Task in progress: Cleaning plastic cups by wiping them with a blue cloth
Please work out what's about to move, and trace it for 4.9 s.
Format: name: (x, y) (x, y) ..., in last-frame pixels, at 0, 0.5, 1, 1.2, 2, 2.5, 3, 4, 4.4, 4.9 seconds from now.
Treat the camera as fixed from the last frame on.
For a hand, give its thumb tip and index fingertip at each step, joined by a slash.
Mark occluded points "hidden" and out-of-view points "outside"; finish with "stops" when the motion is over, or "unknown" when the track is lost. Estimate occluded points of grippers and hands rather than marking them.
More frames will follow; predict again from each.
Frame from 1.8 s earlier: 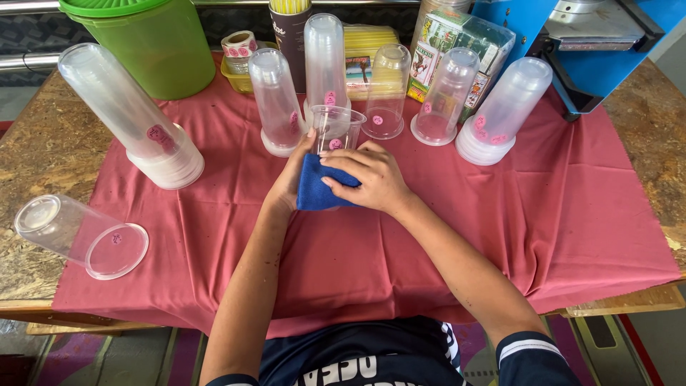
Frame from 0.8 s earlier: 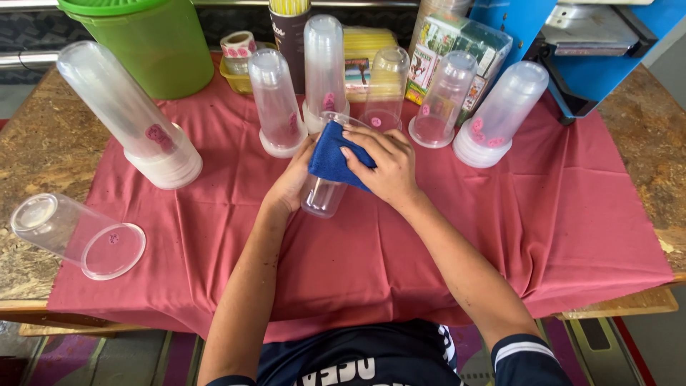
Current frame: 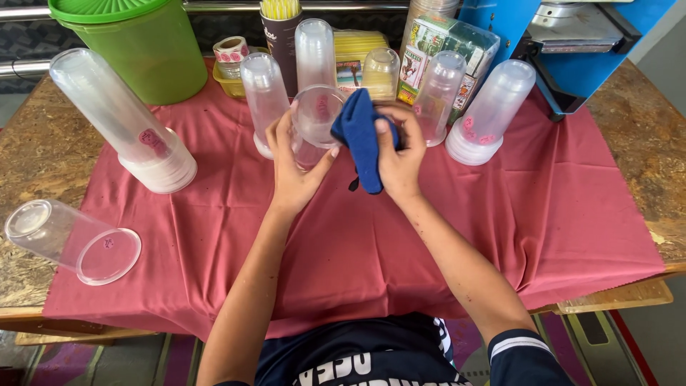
blue cloth: (362, 137) (332, 158) (345, 148) (347, 146) (361, 142) (379, 141) (372, 141) (362, 142) stops
clear plastic cup with pink sticker: (317, 129) (328, 133) (339, 144) (337, 145) (331, 147) (340, 152) (328, 139) (317, 134) stops
left hand: (340, 150)/(295, 103) (337, 164)/(302, 116) (346, 165)/(327, 124) (346, 163)/(328, 123) (345, 169)/(331, 127) (353, 173)/(349, 133) (343, 158)/(325, 121) (335, 153)/(313, 118) stops
right hand: (380, 117)/(378, 108) (319, 182)/(336, 139) (336, 151)/(351, 129) (338, 148)/(352, 128) (359, 129)/(372, 121) (379, 109)/(382, 112) (372, 115)/(373, 113) (353, 133)/(367, 119) stops

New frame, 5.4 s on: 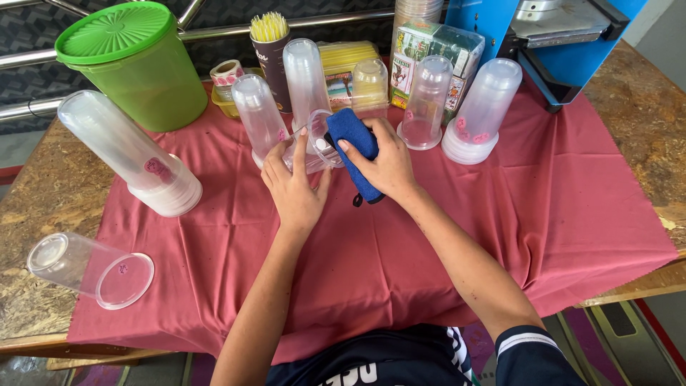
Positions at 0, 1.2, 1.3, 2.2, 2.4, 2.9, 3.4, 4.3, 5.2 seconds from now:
blue cloth: (355, 151) (340, 168) (338, 170) (338, 170) (338, 170) (339, 170) (348, 158) (355, 151) (348, 158)
clear plastic cup with pink sticker: (309, 147) (309, 144) (308, 144) (310, 145) (310, 144) (313, 144) (308, 155) (312, 152) (264, 144)
left hand: (330, 166)/(304, 132) (324, 170)/(296, 132) (323, 169)/(295, 132) (324, 171)/(297, 133) (324, 171)/(297, 133) (325, 170)/(301, 132) (331, 170)/(317, 142) (329, 170)/(315, 134) (284, 155)/(230, 148)
right hand: (343, 144)/(357, 128) (330, 166)/(339, 144) (329, 168)/(336, 146) (330, 168)/(337, 146) (329, 168)/(337, 146) (329, 171)/(337, 147) (336, 157)/(349, 135) (344, 144)/(361, 128) (339, 154)/(354, 136)

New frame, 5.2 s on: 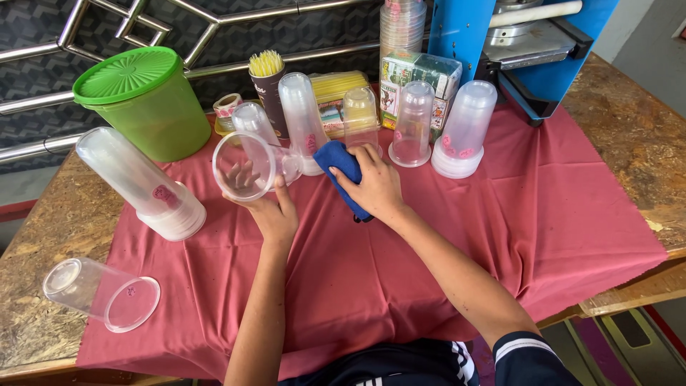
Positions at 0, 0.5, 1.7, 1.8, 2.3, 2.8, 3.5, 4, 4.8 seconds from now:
blue cloth: (342, 176) (338, 186) (336, 188) (336, 189) (336, 186) (339, 186) (343, 183) (346, 191) (346, 199)
clear plastic cup with pink sticker: (263, 166) (268, 167) (269, 167) (270, 168) (269, 166) (271, 167) (272, 171) (286, 175) (285, 177)
left hand: (282, 176)/(231, 172) (280, 177)/(237, 165) (285, 177)/(229, 169) (284, 176)/(229, 169) (281, 176)/(230, 167) (282, 178)/(228, 167) (284, 185)/(261, 165) (290, 202)/(274, 176) (299, 196)/(270, 164)
right hand: (334, 172)/(346, 155) (328, 183)/(338, 163) (327, 186)/(335, 168) (327, 186)/(334, 168) (328, 184)/(337, 166) (329, 182)/(339, 165) (333, 178)/(343, 162) (335, 183)/(342, 165) (332, 190)/(337, 175)

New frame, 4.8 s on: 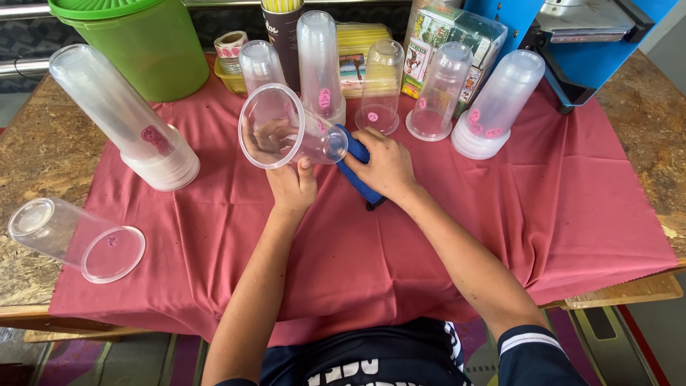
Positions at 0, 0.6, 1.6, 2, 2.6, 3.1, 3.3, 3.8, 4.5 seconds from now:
blue cloth: (357, 167) (360, 171) (360, 175) (360, 179) (360, 179) (361, 171) (361, 162) (361, 154) (358, 181)
left hand: (312, 156)/(281, 116) (294, 146)/(252, 125) (283, 148)/(246, 125) (285, 146)/(249, 125) (283, 146)/(247, 124) (282, 145)/(248, 124) (283, 146)/(249, 125) (278, 142)/(237, 121) (282, 150)/(254, 99)
right hand: (343, 155)/(350, 140) (347, 151)/(347, 149) (345, 156)/(347, 154) (344, 157)/(346, 156) (344, 158)/(346, 156) (348, 152)/(348, 149) (354, 142)/(354, 140) (358, 133)/(358, 132) (334, 164)/(341, 129)

